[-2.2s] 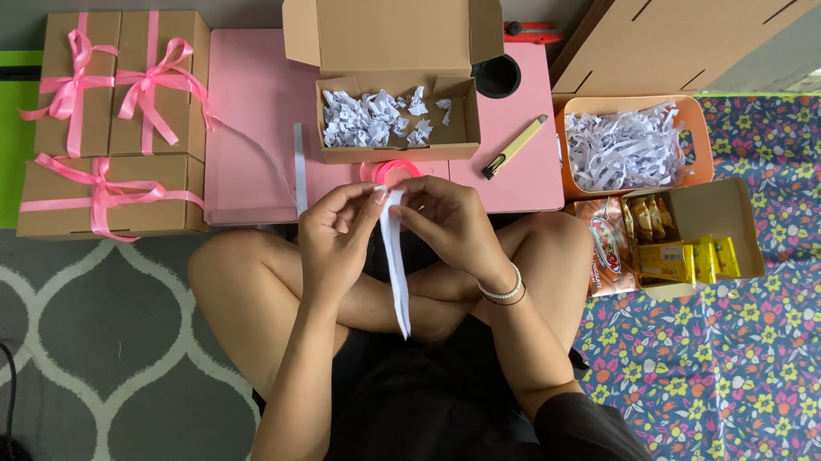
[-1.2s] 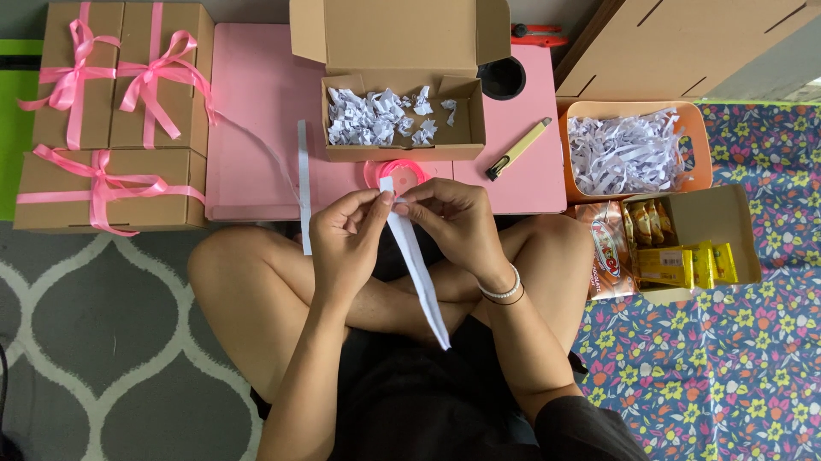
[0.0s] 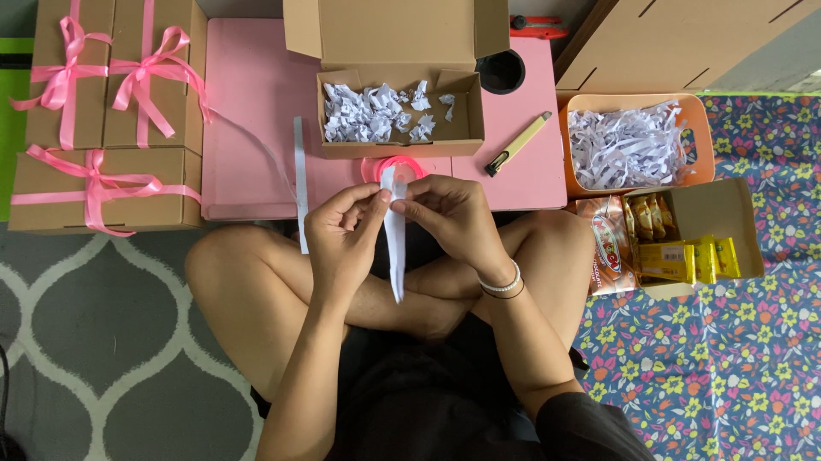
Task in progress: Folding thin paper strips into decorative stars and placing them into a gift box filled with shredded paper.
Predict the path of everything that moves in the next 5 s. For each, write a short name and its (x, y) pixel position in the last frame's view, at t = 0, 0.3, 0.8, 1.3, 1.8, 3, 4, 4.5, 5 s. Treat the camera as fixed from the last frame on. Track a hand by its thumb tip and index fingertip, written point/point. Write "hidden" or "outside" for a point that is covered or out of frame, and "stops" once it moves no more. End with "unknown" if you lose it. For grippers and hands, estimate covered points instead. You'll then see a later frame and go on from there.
white paper strip, split lengthwise: (395, 237) (392, 230) (396, 232) (395, 222) (395, 211) (394, 197) stops

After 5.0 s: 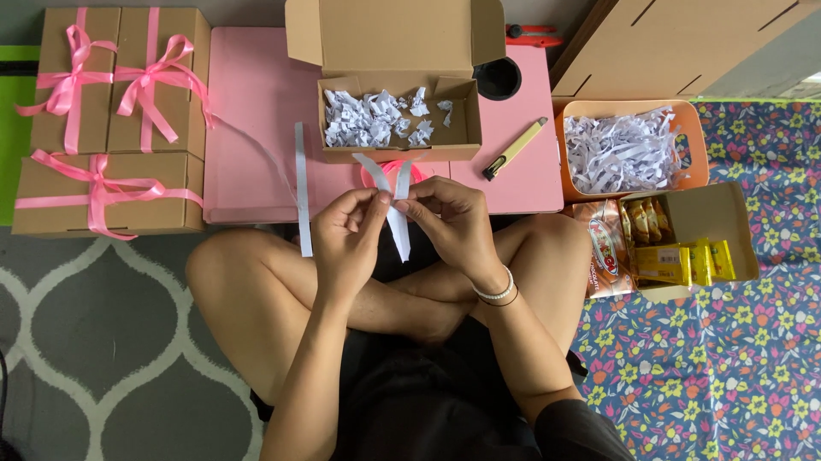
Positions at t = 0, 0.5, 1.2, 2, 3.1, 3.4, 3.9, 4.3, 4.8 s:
white paper strip, split lengthwise: (393, 205) (391, 205) (391, 193) (391, 192) (394, 191) (392, 187) (396, 187) (407, 219) (398, 274)
left hand: (383, 195)/(391, 202) (386, 197)/(392, 197) (381, 192)/(383, 189) (385, 199)/(387, 202) (382, 204)/(384, 200) (385, 198)/(385, 192) (366, 196)/(368, 192) (339, 203)/(338, 219) (390, 215)/(397, 229)
right hand: (400, 202)/(402, 202) (397, 205)/(401, 204) (391, 205)/(397, 201) (399, 208)/(400, 201) (397, 209)/(400, 205) (393, 207)/(396, 201) (396, 220)/(399, 215) (462, 185)/(476, 195) (398, 223)/(370, 203)

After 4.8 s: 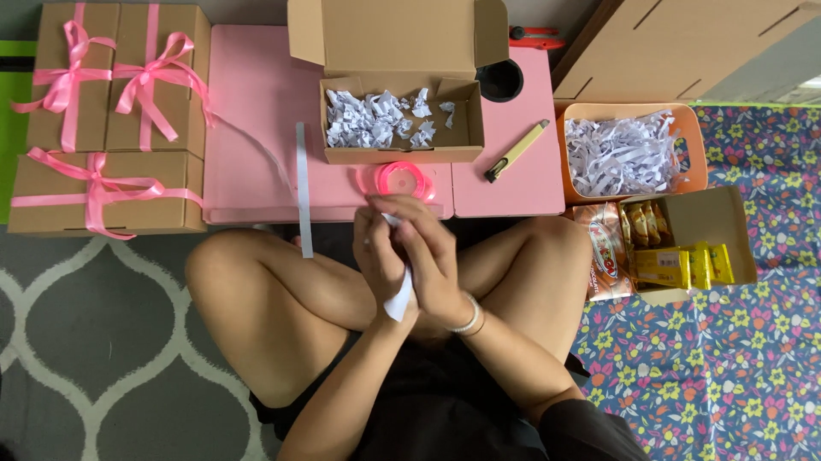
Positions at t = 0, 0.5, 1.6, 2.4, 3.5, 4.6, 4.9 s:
white paper strip, split lengthwise: (400, 275) (431, 232) hidden hidden hidden hidden hidden
left hand: (393, 217)/(400, 231) (452, 234)/(440, 204) (395, 239)/(384, 163) (463, 300)/(379, 164) (377, 101)/(381, 91) (376, 126)/(384, 123) (373, 111)/(384, 118)
right hand: (401, 224)/(374, 204) (390, 257)/(384, 206) (435, 262)/(401, 208) (465, 300)/(420, 219) (444, 126)/(436, 163) (412, 124)/(406, 123) (396, 134)/(397, 100)

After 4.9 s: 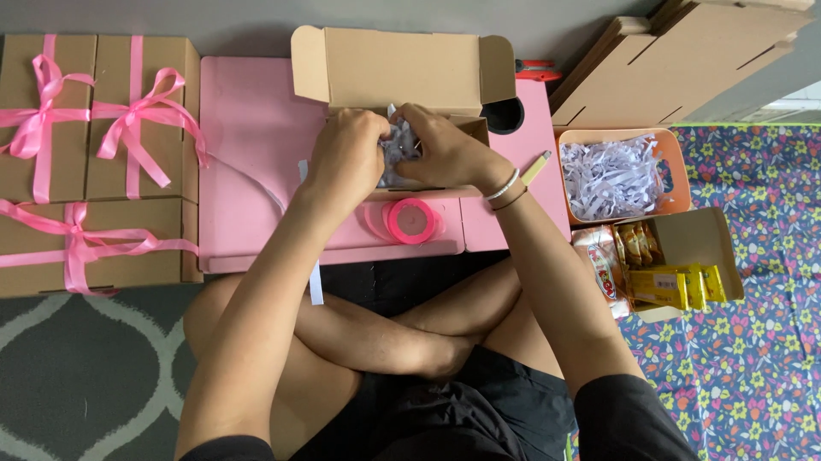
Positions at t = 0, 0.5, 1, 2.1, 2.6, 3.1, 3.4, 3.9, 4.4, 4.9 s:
left hand: (372, 141)/(382, 147) (365, 152)/(380, 147) (361, 154)/(376, 140) (363, 135)/(371, 142) (372, 130)/(384, 125) (363, 136)/(380, 130) (357, 125)/(366, 126) (369, 132)/(369, 134) (371, 159)/(372, 148) (397, 170)/(387, 155)
right hand: (400, 167)/(399, 131) (384, 149)/(390, 154) (389, 164)/(379, 136) (408, 141)/(397, 115) (392, 136)/(385, 148) (383, 135)/(372, 134) (378, 125)/(358, 127) (389, 123)/(378, 115) (421, 174)/(410, 138) (440, 170)/(429, 154)

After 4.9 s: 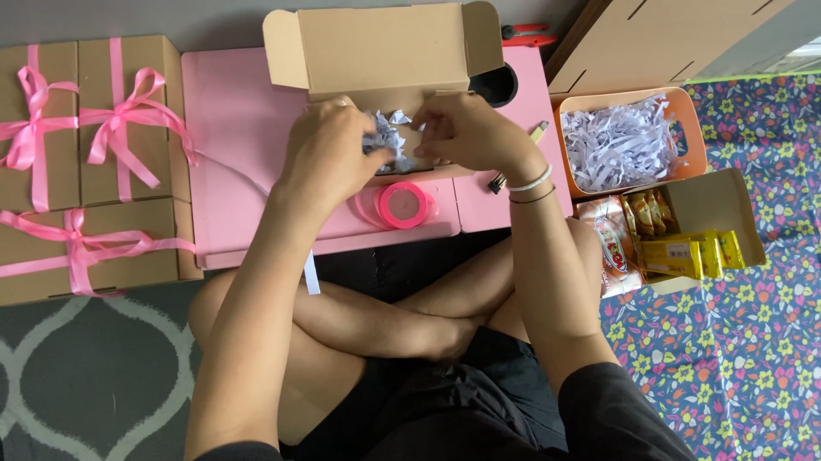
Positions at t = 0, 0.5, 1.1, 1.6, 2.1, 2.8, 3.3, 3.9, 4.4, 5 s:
flat white paper strip: (274, 251) (274, 251) (274, 251) (274, 251) (274, 251) (440, 317) (454, 318) (446, 279) (512, 300) hidden
thin curved white paper strip: (242, 175) (242, 175) (241, 176) (298, 204) (248, 246) (365, 280) (374, 268) (374, 276) (445, 319) (425, 278)
left hand: (382, 154)/(372, 139) (370, 157)/(379, 158) (308, 218)/(290, 219) (328, 232)/(310, 236) (239, 230)/(232, 225) (411, 289)/(416, 283) (425, 259)/(425, 253) (415, 257)/(417, 250) (475, 297)/(477, 289) (452, 285)/(412, 260)
right hand: (426, 150)/(414, 135) (401, 160)/(384, 152) (432, 176)/(423, 166) (403, 248)/(395, 234) (385, 272)/(376, 263) (424, 299)/(381, 250) (421, 253)/(410, 242) (444, 287)/(440, 222) (514, 216)/(499, 261) (473, 267)/(443, 296)

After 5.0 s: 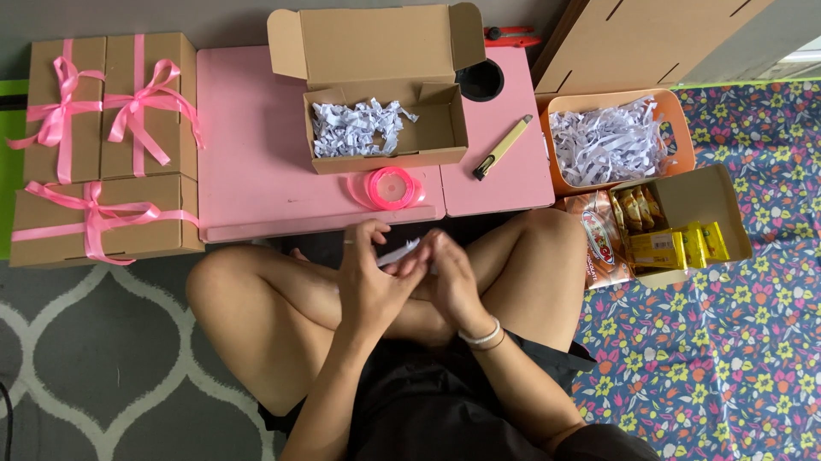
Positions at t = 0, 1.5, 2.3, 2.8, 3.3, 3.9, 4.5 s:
thin curved white paper strip: (399, 254) (380, 261) (396, 262) (365, 236) (364, 243) (402, 262) (394, 259)
left hand: (422, 259)/(383, 231) (417, 265)/(414, 268) (426, 273)/(420, 265) (365, 251)/(399, 252) (344, 241)/(368, 234) (383, 258)/(386, 245) (381, 247)/(377, 242)
right hand: (437, 238)/(411, 265) (397, 130)/(371, 102) (368, 114)/(363, 105) (364, 145)/(355, 142) (373, 233)/(365, 224) (408, 249)/(403, 235) (411, 250)/(405, 237)

